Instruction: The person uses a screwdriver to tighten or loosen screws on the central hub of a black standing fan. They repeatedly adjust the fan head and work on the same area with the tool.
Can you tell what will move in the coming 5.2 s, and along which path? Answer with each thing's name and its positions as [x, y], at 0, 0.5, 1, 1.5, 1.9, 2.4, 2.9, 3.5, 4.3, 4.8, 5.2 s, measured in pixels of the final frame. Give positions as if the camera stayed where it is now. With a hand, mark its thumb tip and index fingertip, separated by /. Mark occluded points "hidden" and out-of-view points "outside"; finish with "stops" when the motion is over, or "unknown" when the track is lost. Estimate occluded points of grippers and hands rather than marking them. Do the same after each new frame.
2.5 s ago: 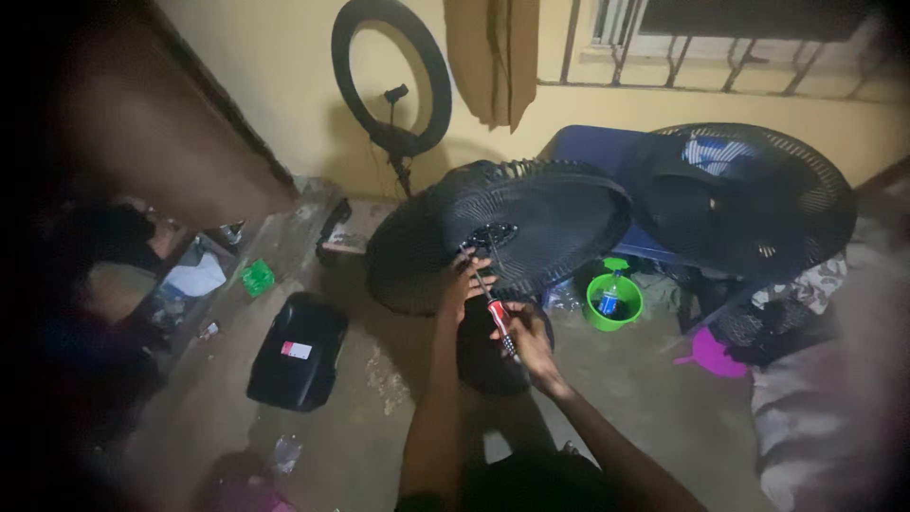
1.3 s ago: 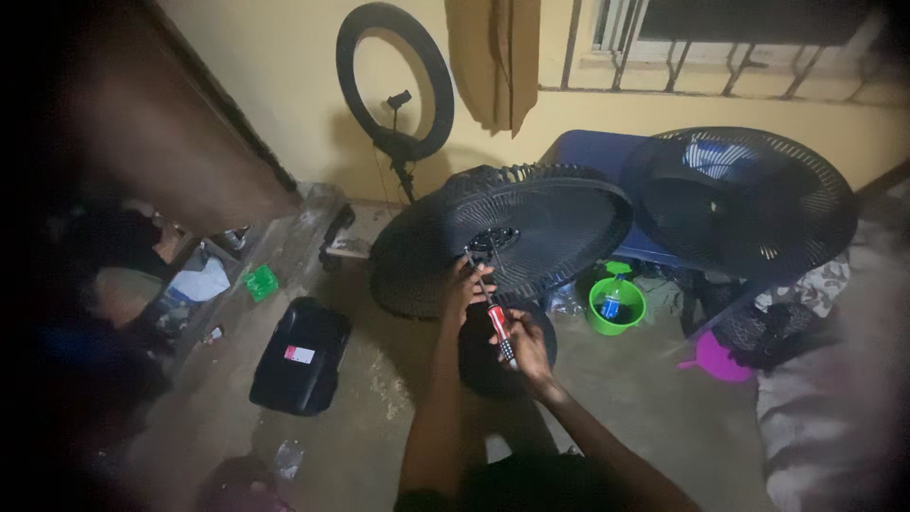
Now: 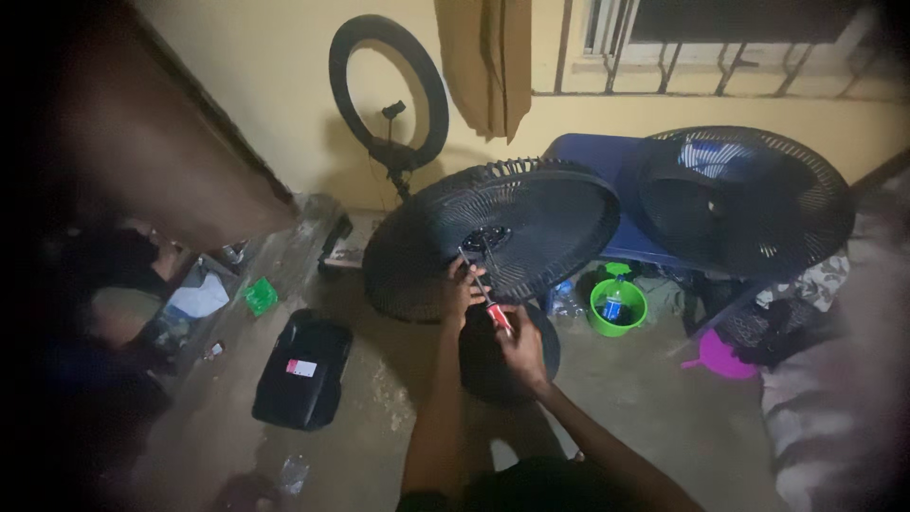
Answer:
left hand: [474, 268]/[465, 258] [467, 266]/[473, 259] [481, 275]/[482, 270] [477, 269]/[480, 270] [468, 266]/[477, 255] [472, 266]/[462, 248] stops
right hand: [498, 329]/[500, 314] [490, 325]/[492, 317] [494, 321]/[484, 320] [501, 312]/[481, 316] [506, 311]/[487, 313] [504, 322]/[495, 313] [504, 317]/[494, 312] [506, 315]/[498, 303] [501, 313]/[494, 304] [498, 322]/[502, 307] [508, 335]/[517, 316]

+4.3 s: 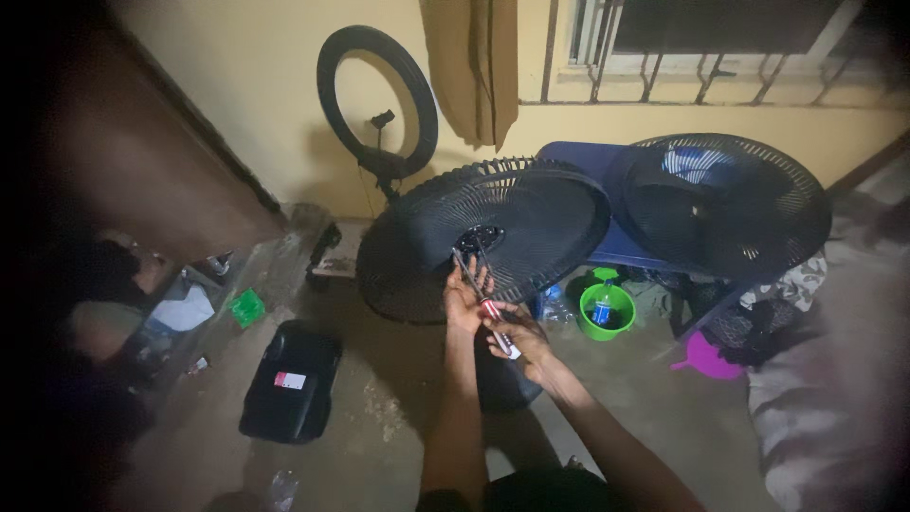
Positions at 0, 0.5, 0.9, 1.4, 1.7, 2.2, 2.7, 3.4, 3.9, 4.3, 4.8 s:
red and white flag-patterned screwdriver: [489, 306] [492, 309] [497, 317] [506, 324] [515, 324] [533, 332] [623, 321] [736, 292] [722, 266] [701, 280] [705, 275]
black standing fan head with rear grille: [505, 232] [506, 233] [513, 242] [511, 241] [508, 240] [528, 247] [545, 265] stops
left hand: [453, 270]/[460, 255] [455, 269]/[460, 257] [455, 262]/[461, 258] [451, 255]/[461, 258] [451, 244]/[464, 254] [473, 268]/[478, 258] [575, 317]/[567, 314] [673, 281]/[665, 272] [679, 259]/[675, 256] [677, 266]/[664, 265] [671, 263]/[665, 266]
right hand: [497, 317]/[490, 308] [494, 326]/[497, 311] [504, 338]/[512, 319] [516, 345]/[521, 325] [529, 349]/[524, 328] [535, 365]/[529, 337] [606, 334]/[604, 315] [850, 302]/[838, 301] [792, 277]/[782, 282] [756, 285]/[762, 289] [751, 294]/[760, 284]

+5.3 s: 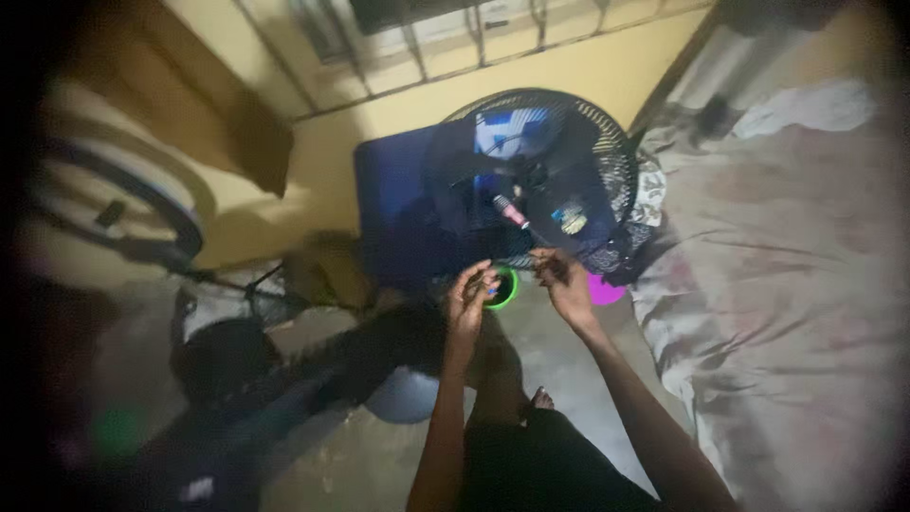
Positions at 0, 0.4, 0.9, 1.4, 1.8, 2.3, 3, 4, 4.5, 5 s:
black standing fan head with rear grille: [291, 405] [291, 405] [317, 347] [329, 331] [332, 320] [334, 320] [331, 323] [313, 323] stops
left hand: [485, 282]/[486, 266] [377, 387]/[385, 366] [273, 406]/[278, 390] [295, 378]/[303, 365] [303, 370]/[310, 360] [304, 370]/[310, 359] [305, 372]/[307, 362] [311, 379]/[287, 348] [298, 391]/[273, 356] [301, 391]/[275, 356]
right hand: [540, 267]/[534, 257] [455, 330]/[450, 326] [306, 388]/[298, 381] [306, 342]/[309, 350] [319, 333]/[316, 338] [321, 332]/[319, 340] [312, 341]/[313, 343] [313, 360]/[301, 340] stops

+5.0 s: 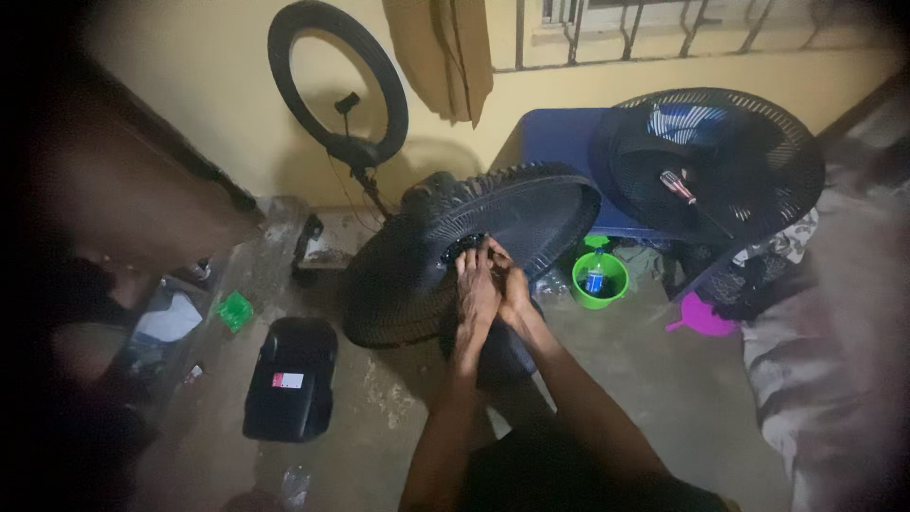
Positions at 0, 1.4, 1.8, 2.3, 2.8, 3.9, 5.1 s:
left hand: [491, 278]/[483, 239] [494, 273]/[480, 243] [490, 277]/[482, 244] [492, 291]/[481, 253] [495, 296]/[481, 251] [481, 287]/[458, 253] [484, 282]/[454, 247]
right hand: [496, 259]/[487, 242] [495, 260]/[490, 246] [497, 252]/[491, 252] [489, 238]/[485, 239] [488, 247]/[489, 248] [474, 264]/[464, 253] [474, 265]/[463, 244]

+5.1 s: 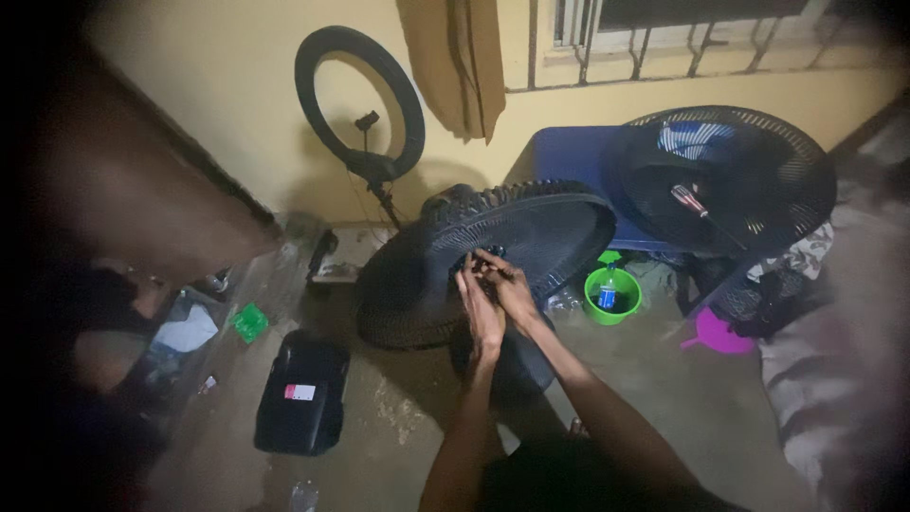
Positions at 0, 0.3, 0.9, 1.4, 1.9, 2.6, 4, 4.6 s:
red and white flag-patterned screwdriver: [704, 213] [704, 213] [704, 213] [704, 213] [703, 239] [722, 245] [543, 318] [526, 323]
black standing fan head with rear grille: [518, 246] [528, 248] [520, 305] [520, 305] [520, 305] [520, 305] [520, 305] [524, 247]
left hand: [497, 288]/[467, 254] [517, 285]/[496, 258] [695, 281]/[691, 265] [689, 272]/[692, 257] [696, 276]/[700, 252] [725, 244]/[716, 241] [538, 314]/[543, 307] [510, 273]/[487, 252]
right hand: [487, 272]/[476, 251] [517, 280]/[504, 261] [719, 273]/[708, 267] [719, 273]/[736, 257] [708, 282]/[721, 274] [767, 262]/[756, 260] [547, 343]/[540, 308] [531, 333]/[523, 314]

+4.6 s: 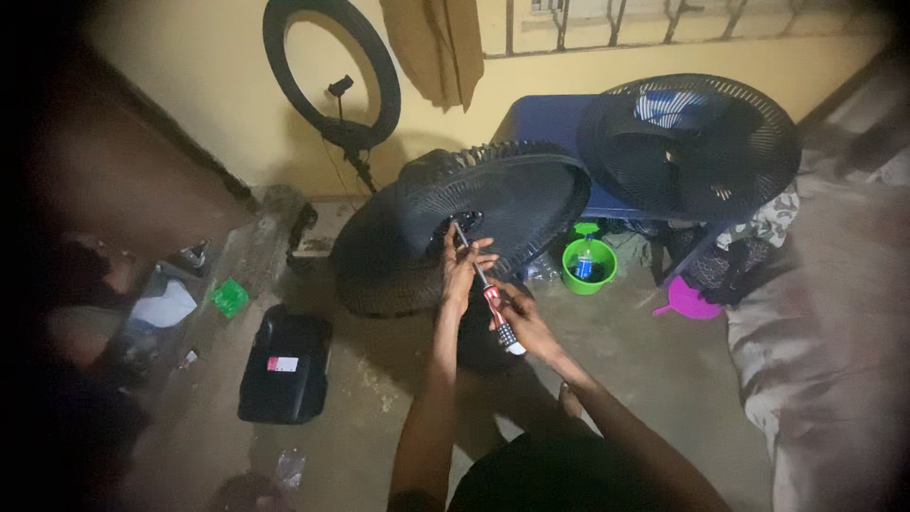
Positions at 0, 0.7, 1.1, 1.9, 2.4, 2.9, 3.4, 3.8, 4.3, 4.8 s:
red and white flag-patterned screwdriver: [489, 292] [489, 287] [486, 280] [481, 261] [484, 258] [485, 260] [484, 262] [483, 263] [493, 269] [488, 273]
black standing fan head with rear grille: [491, 218] [494, 219] [489, 215] [475, 199] [470, 198] [472, 202] stops
left hand: [474, 243]/[453, 223] [473, 241]/[456, 220] [468, 232]/[453, 215] [462, 219]/[454, 203] [453, 221]/[444, 202] [444, 218]/[447, 203] [445, 218]/[449, 204] [443, 213]/[450, 202] stops
right hand: [494, 301]/[488, 283] [495, 300]/[487, 280] [500, 289]/[486, 275] [504, 269]/[486, 268] [503, 271]/[489, 266] [497, 276]/[491, 258] [504, 271]/[487, 266] [491, 278]/[485, 258] [497, 284]/[497, 266] [497, 281]/[491, 269]

